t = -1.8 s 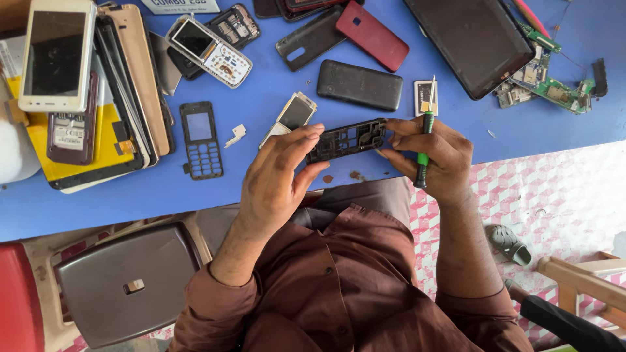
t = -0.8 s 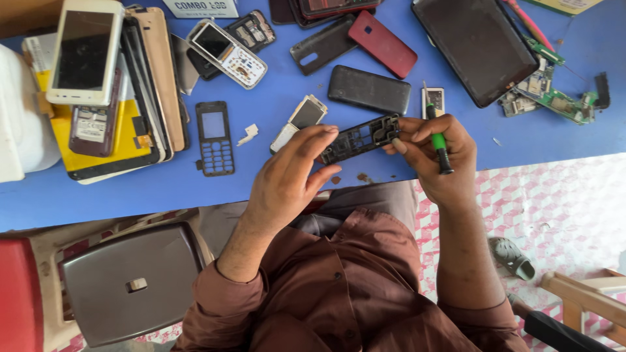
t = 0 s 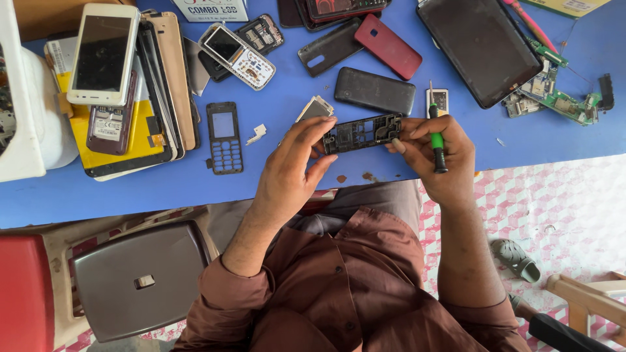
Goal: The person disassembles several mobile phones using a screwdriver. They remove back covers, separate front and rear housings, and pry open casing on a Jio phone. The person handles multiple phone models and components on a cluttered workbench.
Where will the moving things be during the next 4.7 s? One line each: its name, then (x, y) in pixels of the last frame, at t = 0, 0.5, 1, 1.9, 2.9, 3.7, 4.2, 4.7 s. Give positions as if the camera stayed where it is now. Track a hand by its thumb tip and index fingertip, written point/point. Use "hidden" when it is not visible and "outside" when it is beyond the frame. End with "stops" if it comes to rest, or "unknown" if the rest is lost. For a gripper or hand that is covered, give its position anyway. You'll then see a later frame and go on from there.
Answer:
black plastic phone mid-frame: (362, 133) (361, 141) (359, 149) (373, 145) (371, 138) (488, 111) (460, 108) (460, 133)
green and black screwdriver: (435, 132) (427, 137) (433, 133) (443, 121) (432, 123) (552, 138) (526, 130) (537, 140)
left hand: (336, 157)/(329, 120) (332, 156)/(325, 142) (319, 151)/(323, 146) (349, 164)/(350, 135) (340, 158)/(339, 156) (331, 140)/(322, 120) (332, 140)/(318, 108) (324, 136)/(314, 106)
right hand: (400, 143)/(415, 133) (390, 145)/(409, 141) (393, 149)/(413, 134) (406, 139)/(423, 121) (392, 129)/(411, 116) (510, 124)/(537, 122) (485, 122)/(512, 114) (495, 130)/(524, 126)

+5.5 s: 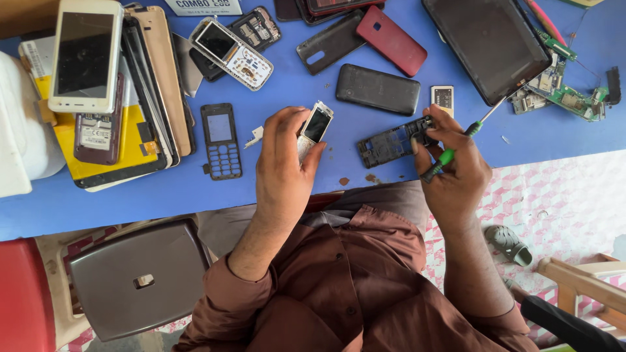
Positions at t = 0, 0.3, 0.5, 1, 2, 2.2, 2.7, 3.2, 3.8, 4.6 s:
black plastic phone mid-frame: (396, 142) (388, 144) (386, 143) (380, 129) stops
green and black screwdriver: (460, 143) (438, 150) (430, 151) (410, 152) (431, 115) (445, 127) (535, 128) (515, 128) (368, 165) (379, 151)
white phone board with screen: (311, 132) (309, 132) (311, 131) (318, 132) (387, 106) (404, 107) (502, 94) (475, 94) (316, 163) (135, 163)
left hand: (322, 145)/(305, 111) (321, 143)/(299, 107) (318, 141)/(300, 108) (320, 138)/(307, 111) (256, 149)/(240, 136) (255, 144)/(243, 144) (256, 151)/(250, 147) (264, 151)/(256, 148) (325, 216)/(277, 167) (151, 184)/(116, 171)
right hand: (414, 141)/(433, 134) (382, 168)/(412, 143) (383, 162)/(403, 146) (379, 154)/(384, 146) (386, 118)/(418, 123) (400, 122)/(432, 127) (494, 114)/(519, 125) (473, 114)/(502, 124) (324, 180)/(349, 172) (347, 152)/(360, 151)

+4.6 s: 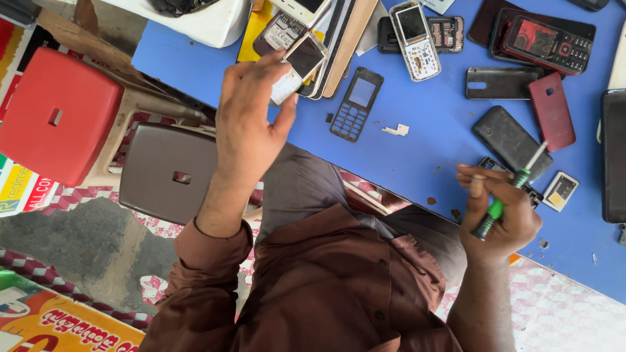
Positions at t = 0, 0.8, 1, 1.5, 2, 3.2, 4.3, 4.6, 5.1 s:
black plastic phone mid-frame: (504, 176) (504, 176) (504, 176) (504, 176) (504, 176) (504, 176) (467, 156) (432, 132) (425, 123)
green and black screwdriver: (508, 194) (520, 193) (519, 190) (532, 197) outside (589, 137) (625, 241) (606, 246) (610, 242)
white phone board with screen: (295, 68) (307, 56) (306, 54) (310, 64) stops
black Jio keypad phone: (512, 143) (512, 143) (512, 143) (512, 143) (512, 143) (525, 143) (572, 219) (566, 217) (558, 217)
left hand: (293, 94)/(285, 64) (309, 92)/(293, 69) (312, 87)/(284, 67) (325, 103)/(298, 84) (473, 177)/(486, 150) (475, 164)/(483, 151) (446, 166)/(449, 164) (413, 144)/(415, 140) (408, 131)/(409, 121)
right hand: (476, 175)/(484, 182) (491, 175)/(496, 185) (491, 171)/(497, 180) (508, 183)/(511, 189) outside (517, 156)/(572, 126) (584, 227)/(609, 215) (573, 223)/(586, 218) (567, 225)/(607, 219)

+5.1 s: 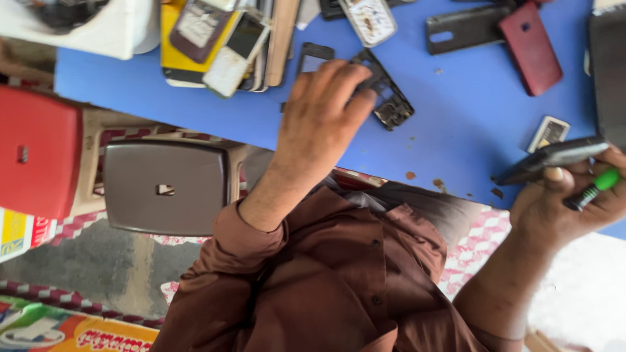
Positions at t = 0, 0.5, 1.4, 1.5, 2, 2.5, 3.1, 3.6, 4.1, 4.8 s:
black plastic phone mid-frame: (379, 91) (399, 74) stops
green and black screwdriver: (606, 181) (581, 157) (514, 146) (512, 144) (506, 151) (504, 151) (500, 154) (509, 154) (505, 152) (501, 151)
black Jio keypad phone: (551, 161) (505, 153) (457, 111) (457, 111) (448, 119) (441, 112) (431, 109) (436, 111) (438, 115) (440, 109)
left hand: (368, 102)/(365, 91) (469, 182)/(471, 123) (477, 153)/(451, 62) (477, 152)/(451, 61) (475, 156)/(442, 64) (469, 144)/(424, 57) (459, 134)/(427, 49) (463, 139)/(433, 56) (465, 147)/(443, 66) (472, 149)/(455, 60)
right hand: (556, 171)/(603, 156) (515, 157)/(555, 154) (471, 157)/(483, 130) (472, 157)/(485, 130) (473, 154)/(480, 137) (472, 163)/(482, 131) (459, 172)/(471, 138) (465, 168)/(478, 140) (466, 164)/(477, 131) (461, 161)/(476, 132)

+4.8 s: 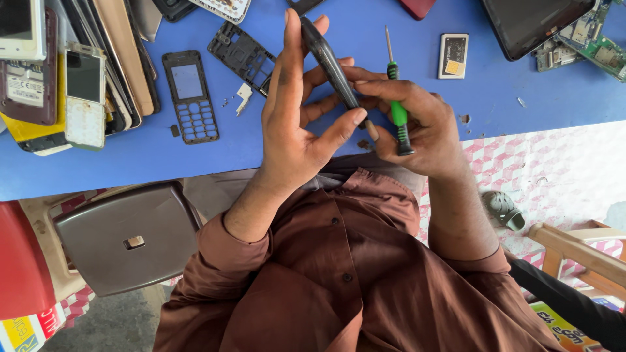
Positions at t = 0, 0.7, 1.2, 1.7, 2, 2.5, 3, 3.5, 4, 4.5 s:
green and black screwdriver: (396, 98) (387, 108) (393, 109) (394, 116) (394, 122) (411, 137) (415, 162) (427, 129) (419, 130) (412, 135)
black Jio keypad phone: (331, 71) (327, 72) (318, 74) (322, 74) (327, 78) (323, 80) (334, 82) (326, 78) stops
left hand: (364, 107)/(290, 23) (357, 104)/(283, 24) (347, 105)/(263, 31) (350, 109)/(275, 34) (351, 113)/(279, 37) (345, 116)/(282, 20) (353, 123)/(296, 26) (332, 107)/(295, 25) (331, 103)/(294, 23) (335, 106)/(297, 27)
right hand: (365, 122)/(362, 88) (364, 118)/(361, 88) (358, 128)/(361, 101) (361, 126)/(363, 105) (361, 121)/(362, 102) (358, 137)/(374, 117) (366, 139)/(379, 139) (366, 137)/(385, 119) (358, 130)/(380, 117) (357, 125)/(375, 116)

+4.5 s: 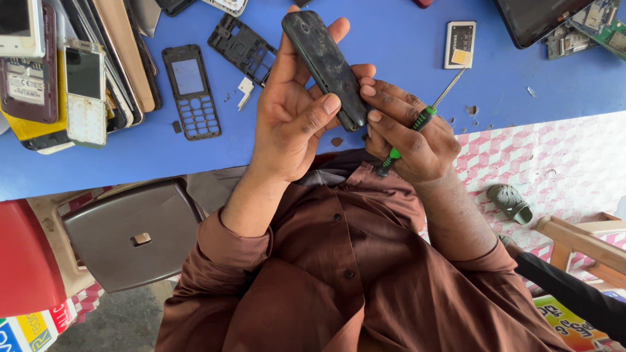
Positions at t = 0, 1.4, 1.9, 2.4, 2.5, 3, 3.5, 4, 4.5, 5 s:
green and black screwdriver: (416, 129) (431, 123) (423, 122) (422, 132) (422, 141) (423, 160) (429, 164) (470, 142) (440, 113) (435, 91)
black Jio keypad phone: (326, 70) (326, 76) (323, 74) (323, 75) (325, 77) (335, 84) (338, 85) (335, 90) (359, 97) (368, 80)
left hand: (336, 101)/(296, 20) (324, 102)/(303, 21) (325, 105)/(293, 22) (327, 105)/(293, 23) (327, 108)/(295, 24) (336, 115)/(314, 25) (336, 112)/(321, 26) (319, 119)/(325, 19) (372, 152)/(337, 34) (382, 137)/(348, 37)
right hand: (359, 120)/(377, 110) (366, 131)/(390, 115) (362, 123)/(383, 115) (365, 119)/(383, 120) (367, 120)/(385, 126) (370, 130)/(384, 138) (377, 137)/(392, 144) (382, 164)/(418, 132) (367, 168)/(401, 102) (366, 144)/(397, 87)

